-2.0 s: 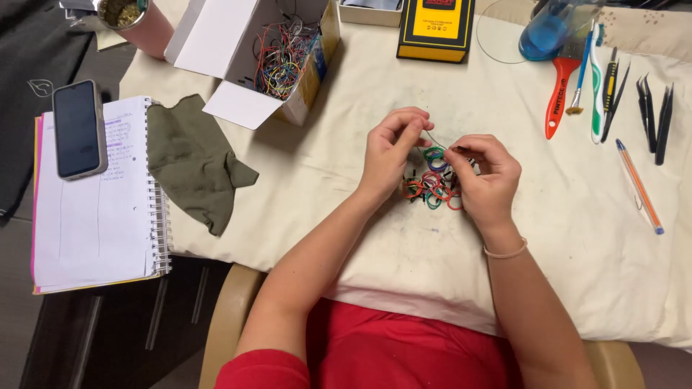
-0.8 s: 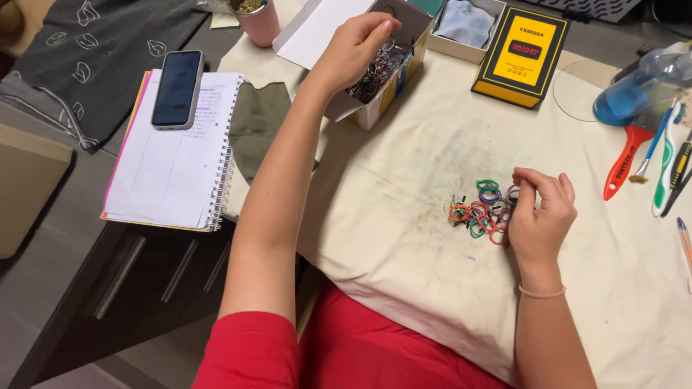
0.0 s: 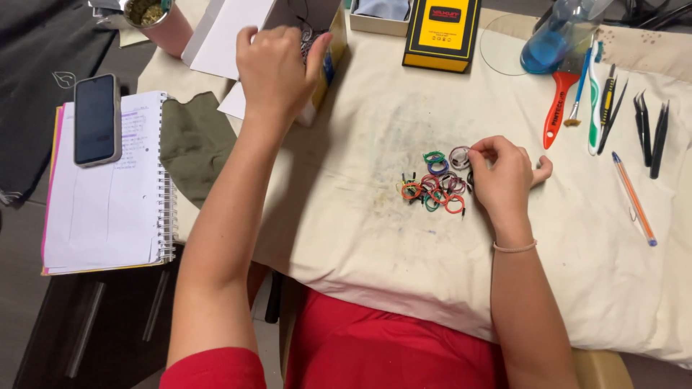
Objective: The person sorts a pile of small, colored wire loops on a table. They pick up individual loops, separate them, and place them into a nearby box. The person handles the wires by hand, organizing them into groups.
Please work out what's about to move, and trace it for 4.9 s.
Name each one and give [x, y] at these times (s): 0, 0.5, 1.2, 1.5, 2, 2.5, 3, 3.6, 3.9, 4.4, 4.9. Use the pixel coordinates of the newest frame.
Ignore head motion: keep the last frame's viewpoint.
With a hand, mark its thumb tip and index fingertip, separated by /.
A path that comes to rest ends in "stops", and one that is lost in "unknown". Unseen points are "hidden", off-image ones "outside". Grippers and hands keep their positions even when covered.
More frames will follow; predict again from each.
maroon wire: [461, 158] [469, 135] [458, 142] [461, 146] [461, 119] [474, 119] [484, 149] [482, 153] [473, 144] [289, 75] hidden
left hand: [326, 35]/[295, 58] [453, 135]/[464, 122] [449, 136]/[457, 129] [454, 139]/[458, 120] [419, 115]/[416, 103] [419, 112]/[403, 99] [463, 150]/[460, 133] [464, 152]/[465, 138] [462, 148]/[465, 142] [285, 75]/[290, 65] [310, 71]/[298, 92]
right hand: [473, 153]/[472, 158] [482, 136]/[487, 126] [464, 143]/[466, 135] [468, 147]/[473, 142] [506, 133]/[514, 135] [541, 132]/[491, 136] [508, 132]/[480, 108] [497, 138]/[490, 107] [475, 148]/[484, 109] [459, 149]/[474, 114] [456, 153]/[454, 138]

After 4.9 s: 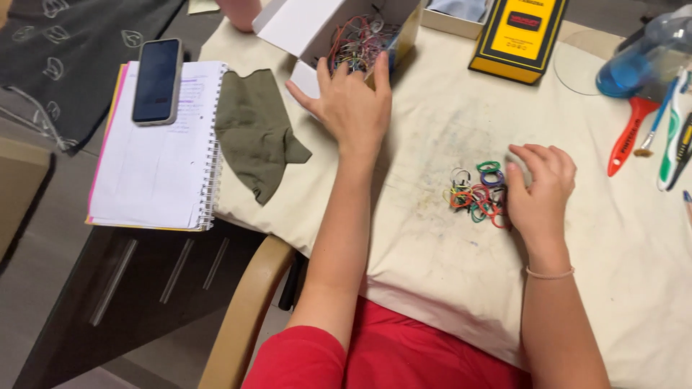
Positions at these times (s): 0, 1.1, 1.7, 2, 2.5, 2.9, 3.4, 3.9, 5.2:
blue and purple wire bunch: [492, 178] [527, 154] [522, 150] [523, 152] [518, 135] [530, 134] [584, 159] [589, 157] [514, 152]
left hand: [382, 58]/[360, 78] [516, 162]/[519, 150] [510, 150]/[514, 138] [511, 145]/[515, 143] [485, 114]/[487, 114] [476, 110]/[479, 110] [456, 98]/[456, 107] [541, 209]/[549, 175] [505, 150]/[518, 138]
right hand: [513, 165]/[513, 150] [536, 155]/[540, 146] [519, 154]/[533, 146] [529, 154]/[539, 141] [556, 150]/[558, 150] [592, 151]/[584, 153] [651, 158]/[670, 160] [585, 157]/[642, 128] [509, 159]/[515, 158]

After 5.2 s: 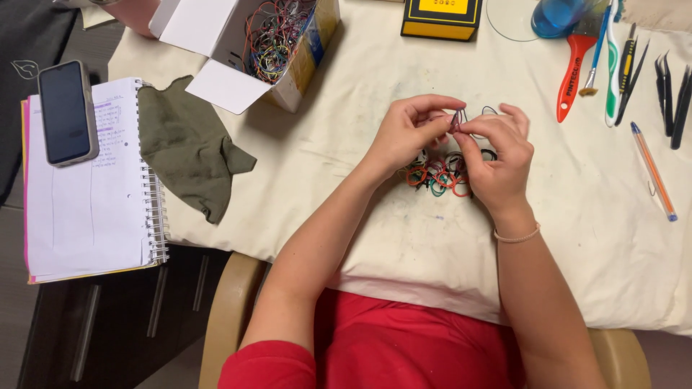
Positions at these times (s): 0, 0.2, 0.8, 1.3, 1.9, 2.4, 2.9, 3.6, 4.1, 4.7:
blue and purple wire bunch: [460, 120] [464, 119] [457, 115] [467, 102] [458, 129] [440, 111] hidden hidden hidden hidden
dark brown wire: [455, 162] [455, 162] [455, 162] [455, 162] [455, 162] [455, 162] [455, 162] [455, 162] [454, 163] [480, 121]
left hand: [449, 120]/[460, 105] [457, 123]/[467, 115] [438, 106]/[418, 130] [406, 74]/[458, 90] [439, 113]/[475, 119] [438, 106]/[444, 118] outside/[255, 2] [282, 31]/[272, 19] [293, 3]/outside [462, 132]/[462, 125]
right hand: [454, 130]/[459, 128] [469, 125]/[472, 120] [533, 126]/[524, 133] [551, 103]/[542, 95] [496, 121]/[494, 85] [470, 135]/[471, 91] [474, 130]/[479, 100] [469, 128]/[464, 121] [459, 158]/[452, 151] [486, 115]/[498, 113]

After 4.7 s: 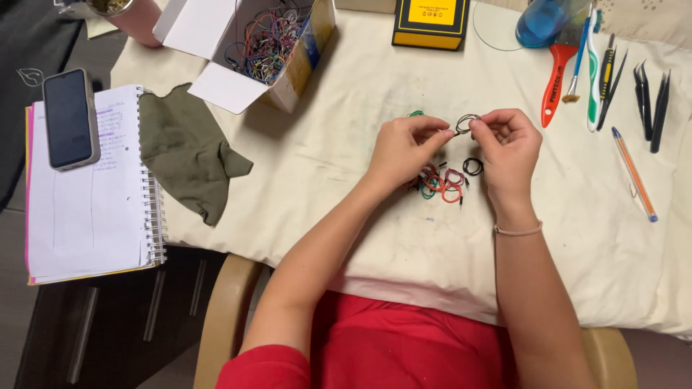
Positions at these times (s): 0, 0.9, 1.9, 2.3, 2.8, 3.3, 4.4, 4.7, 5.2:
dark brown wire: [467, 124] [470, 114] [444, 123] [464, 120] [468, 110] [458, 116] [441, 108] [433, 106] [436, 130]
left hand: [449, 135]/[450, 128] [459, 124]/[460, 109] [437, 112]/[438, 109] [435, 117]/[450, 117] [451, 125]/[444, 129] [450, 129]/[445, 126] [414, 108]/[417, 99] [365, 84]/[363, 79] [448, 123]/[420, 137]
right hand: [473, 119]/[484, 117] [461, 124]/[481, 111] [451, 131]/[455, 126] [477, 118]/[480, 115] [476, 122]/[482, 119] [455, 130]/[458, 121] [503, 116]/[502, 114] [494, 123]/[491, 118] [440, 139]/[443, 136]

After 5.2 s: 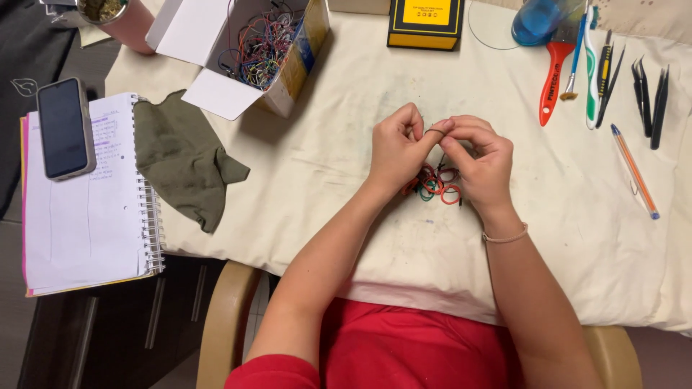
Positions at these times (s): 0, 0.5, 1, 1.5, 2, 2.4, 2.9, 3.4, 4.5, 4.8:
dark brown wire: [436, 131] [439, 128] [442, 130] [450, 124] [446, 116] [457, 119] [429, 107] [501, 165] [229, 17] hidden
left hand: [447, 124]/[420, 139] [454, 122]/[442, 123] [445, 111]/[421, 100] [431, 113]/[445, 131] [444, 133]/[430, 124] [441, 139]/[435, 138] [392, 86]/[398, 121] [482, 173]/[472, 188] [265, 38]/[271, 37] [286, 19]/[296, 13]
right hand: [440, 140]/[443, 137] [453, 138]/[453, 142] [453, 131]/[457, 135] [463, 122]/[467, 126] [463, 127]/[457, 129] [480, 120]/[474, 122] [465, 131]/[462, 123] [522, 111]/[523, 106] [473, 125]/[466, 122] [471, 127]/[464, 125]

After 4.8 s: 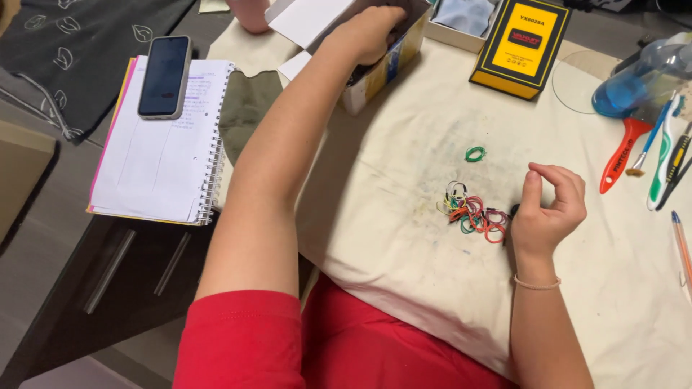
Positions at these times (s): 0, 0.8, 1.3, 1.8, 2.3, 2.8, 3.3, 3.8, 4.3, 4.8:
black wire: [515, 211] hidden hidden [539, 197] [529, 161] [519, 157] [516, 150] [521, 163] [520, 153] [522, 155]
orange wire coil: [456, 214] [456, 214] [530, 163] [517, 187] stops
yellow wire coil: [452, 202] [452, 202] [516, 147] [511, 165] stops
green and red wire coils: [468, 223] [468, 223] [468, 223] [494, 177] [496, 176] stops
right hand: [537, 173]/[531, 170] [468, 226]/[485, 178] [504, 162]/[511, 144] [535, 210]/[537, 199] [520, 175]/[546, 148] [520, 162]/[522, 160] [539, 162]/[537, 161] [537, 159]/[545, 153] [518, 162]/[523, 158] [518, 164]/[531, 160]

